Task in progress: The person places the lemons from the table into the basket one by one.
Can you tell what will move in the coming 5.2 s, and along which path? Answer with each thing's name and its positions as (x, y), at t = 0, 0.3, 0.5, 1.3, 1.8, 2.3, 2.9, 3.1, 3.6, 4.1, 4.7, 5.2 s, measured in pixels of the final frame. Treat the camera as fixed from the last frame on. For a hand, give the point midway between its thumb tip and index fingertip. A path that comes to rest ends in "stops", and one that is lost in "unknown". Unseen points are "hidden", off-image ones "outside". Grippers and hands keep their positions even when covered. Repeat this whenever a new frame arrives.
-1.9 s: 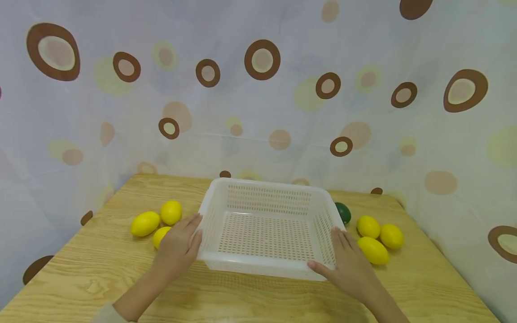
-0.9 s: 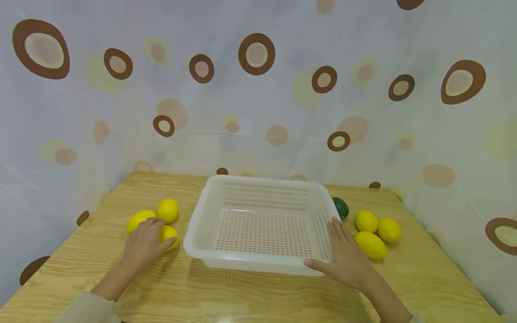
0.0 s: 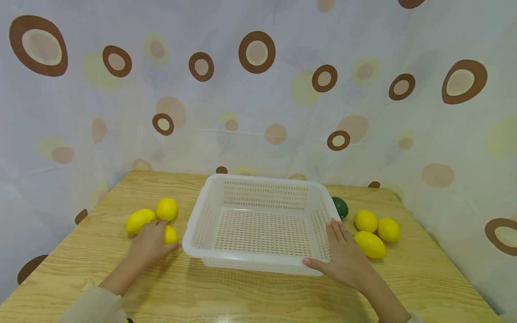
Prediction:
yellow lemon: (165, 236) (164, 236) (164, 236) (162, 227) (164, 221) (165, 217) (167, 208) (169, 207) (175, 202) (191, 199) (207, 202) (216, 206)
left hand: (184, 231) (184, 232) (185, 231) (180, 225) (182, 220) (183, 214) (185, 204) (187, 203) (194, 198) (209, 198) (225, 200) (234, 206)

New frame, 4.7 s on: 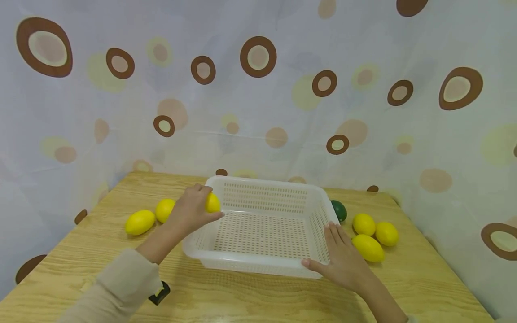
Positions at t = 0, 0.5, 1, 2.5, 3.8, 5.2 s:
yellow lemon: (208, 203) (216, 207) (221, 216) (223, 235) (218, 243) (218, 243)
left hand: (225, 202) (234, 207) (238, 216) (240, 235) (219, 208) (191, 210)

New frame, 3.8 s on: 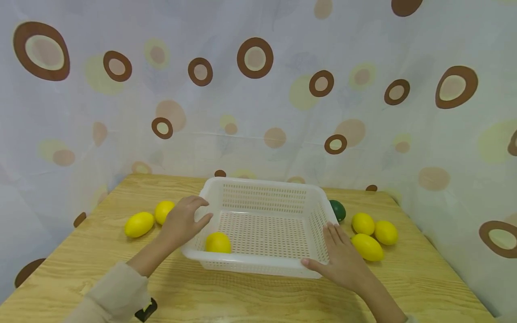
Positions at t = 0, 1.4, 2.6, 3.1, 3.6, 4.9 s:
left hand: (218, 209) (190, 211) (171, 216) (164, 218) (161, 218) (155, 220)

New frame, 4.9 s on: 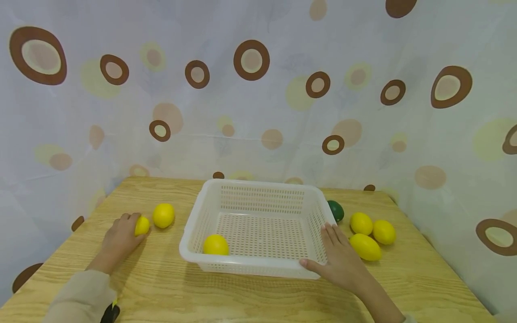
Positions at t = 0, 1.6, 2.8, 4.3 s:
yellow lemon: (137, 227) (148, 216) (165, 204) (185, 196)
left hand: (153, 222) (165, 211) (181, 201) (200, 193)

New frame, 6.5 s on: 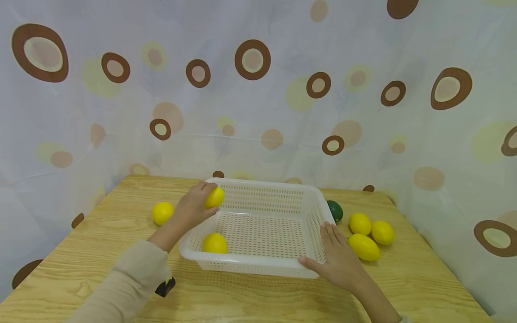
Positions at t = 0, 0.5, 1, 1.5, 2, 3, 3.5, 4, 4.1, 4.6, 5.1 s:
yellow lemon: (211, 199) (217, 205) (220, 211) (220, 217) (220, 221) (217, 226) stops
left hand: (226, 196) (232, 203) (234, 209) (234, 216) (234, 218) (225, 200) (215, 195) (204, 189) (203, 189) (196, 193) (192, 198)

